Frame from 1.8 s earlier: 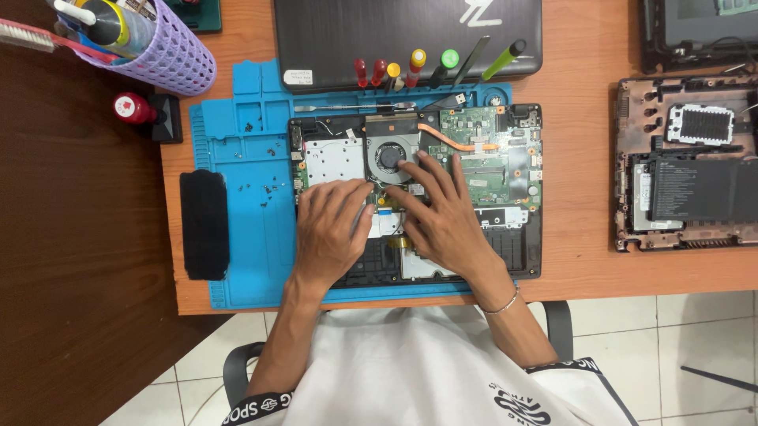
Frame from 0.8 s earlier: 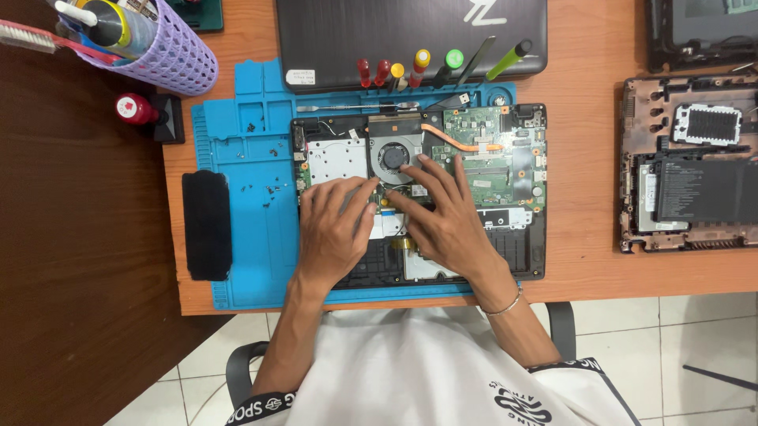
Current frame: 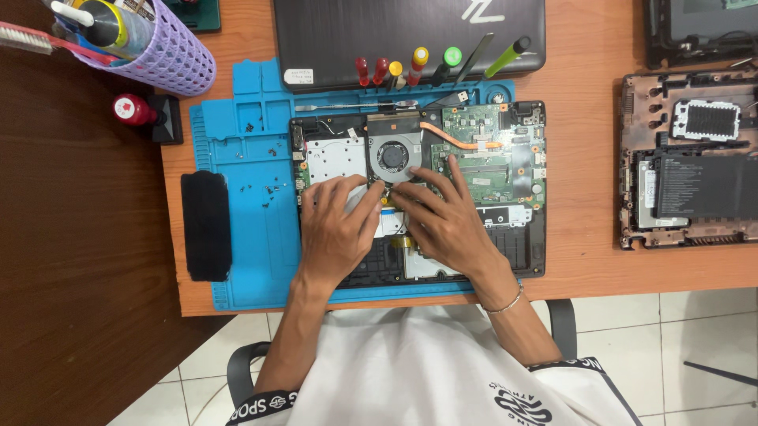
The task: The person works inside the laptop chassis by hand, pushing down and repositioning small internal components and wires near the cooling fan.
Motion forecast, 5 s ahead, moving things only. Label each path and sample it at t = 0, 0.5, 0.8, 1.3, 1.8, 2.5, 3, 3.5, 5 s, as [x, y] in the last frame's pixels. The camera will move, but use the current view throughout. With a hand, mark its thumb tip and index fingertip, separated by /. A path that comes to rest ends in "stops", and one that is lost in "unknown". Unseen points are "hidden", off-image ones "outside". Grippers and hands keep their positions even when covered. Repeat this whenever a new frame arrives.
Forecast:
right hand: [413, 218]/[393, 199] [409, 222]/[393, 206] [413, 224]/[399, 212] [410, 226]/[400, 213] [412, 224]/[400, 210] [410, 224]/[397, 212] [409, 224]/[397, 210] [414, 219]/[402, 206] [396, 192]/[404, 184]

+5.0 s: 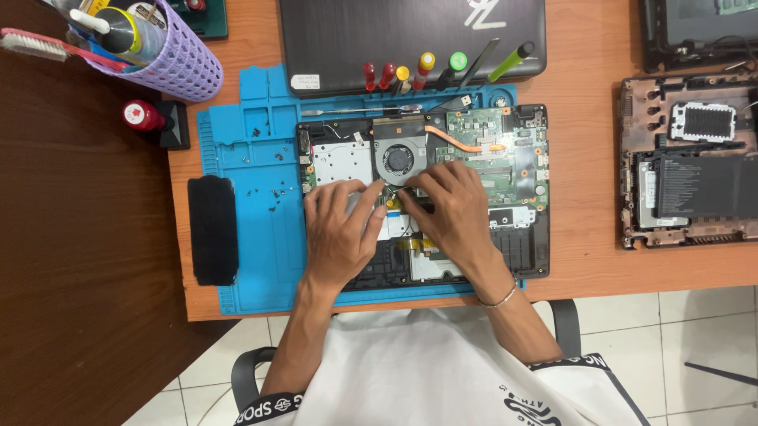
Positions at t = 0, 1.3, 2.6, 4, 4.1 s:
right hand: [403, 194]/[411, 186] [402, 191]/[411, 183] [411, 206]/[407, 194] [408, 214]/[398, 192] [409, 215]/[397, 192]

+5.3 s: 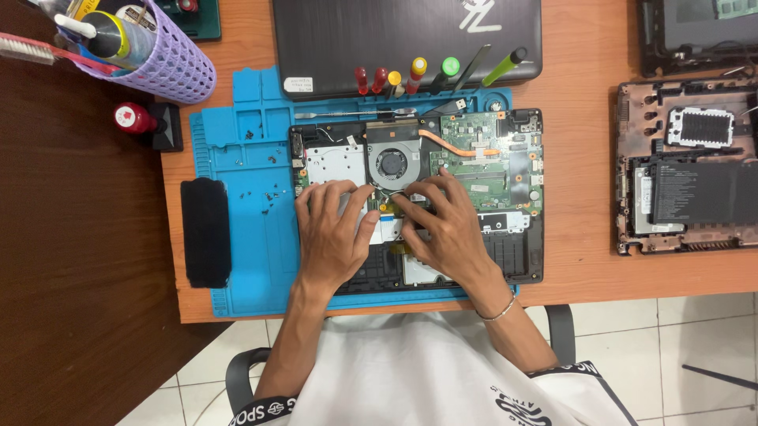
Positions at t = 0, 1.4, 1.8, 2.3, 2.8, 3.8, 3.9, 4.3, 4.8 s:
right hand: [406, 221]/[395, 198] [411, 221]/[397, 199] [412, 220]/[400, 199] [425, 208]/[412, 191] [421, 215]/[406, 195] [419, 214]/[403, 195] [419, 216]/[401, 196] [419, 215]/[401, 195] [423, 211]/[407, 198]

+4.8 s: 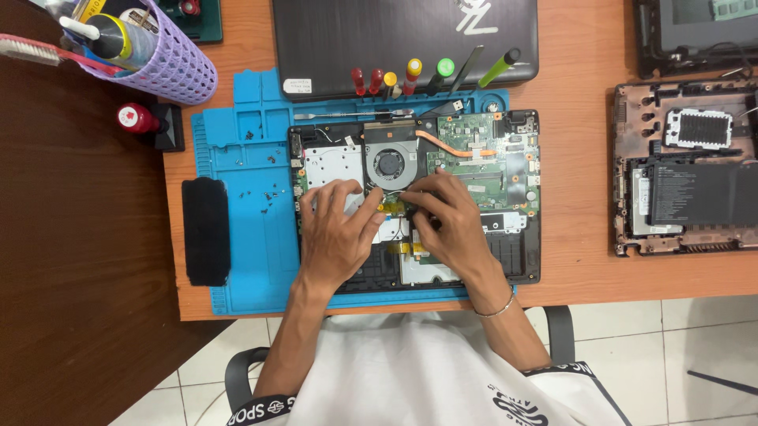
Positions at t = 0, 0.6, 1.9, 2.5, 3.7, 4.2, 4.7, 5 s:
left hand: [383, 216]/[379, 192] [386, 224]/[383, 194] [381, 221]/[379, 194] [371, 213]/[367, 189] [368, 213]/[363, 192] [375, 216]/[371, 190] [383, 220]/[377, 195] [381, 220]/[377, 194]
right hand: [422, 210]/[405, 197] [433, 203]/[418, 191] [440, 199]/[420, 185] [414, 219]/[389, 197] [412, 220]/[389, 198] [413, 220]/[387, 196] [416, 219]/[389, 197] [421, 208]/[406, 192]

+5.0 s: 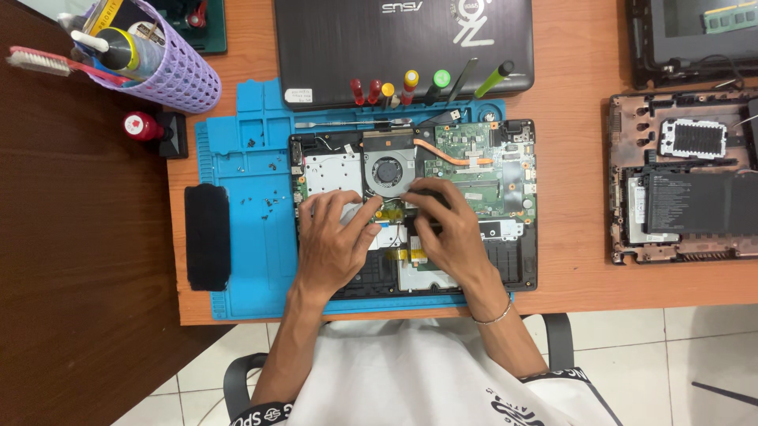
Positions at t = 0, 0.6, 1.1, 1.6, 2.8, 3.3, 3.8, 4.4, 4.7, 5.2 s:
right hand: [420, 214]/[405, 197] [422, 217]/[405, 201] [422, 216]/[407, 201] [421, 217]/[403, 202] [419, 221]/[402, 204] [409, 223]/[398, 205] [402, 217]/[404, 209] [403, 220]/[404, 216] [400, 222]/[402, 219] [397, 227]/[401, 223]

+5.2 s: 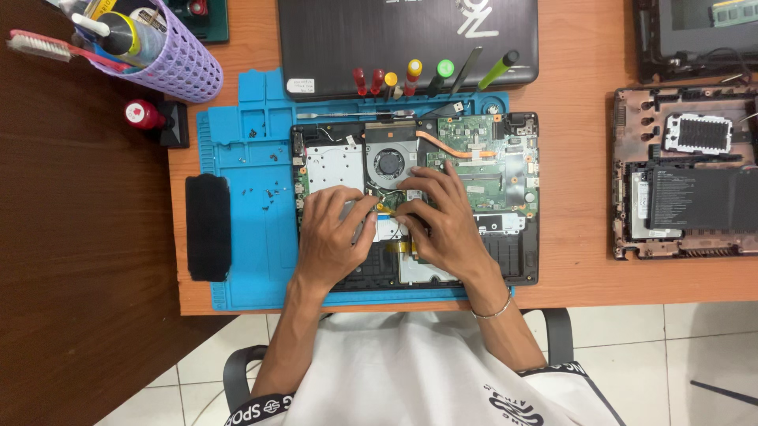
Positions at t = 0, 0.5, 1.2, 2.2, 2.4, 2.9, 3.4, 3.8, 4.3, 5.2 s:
left hand: [373, 216]/[374, 199] [374, 215]/[378, 193] [378, 216]/[374, 209] [378, 219]/[377, 209] [377, 216]/[375, 208] [377, 214]/[373, 207] [377, 214]/[373, 206] [377, 213]/[375, 206] [378, 211]/[375, 203] [368, 232]/[391, 211]
right hand: [398, 221]/[402, 217] [403, 216]/[403, 213] [404, 213]/[406, 210] [404, 213]/[406, 207] [403, 213]/[404, 207] [403, 213]/[402, 206] [404, 214]/[404, 206] [403, 214]/[406, 201] [403, 215]/[402, 198] [404, 216]/[403, 208]

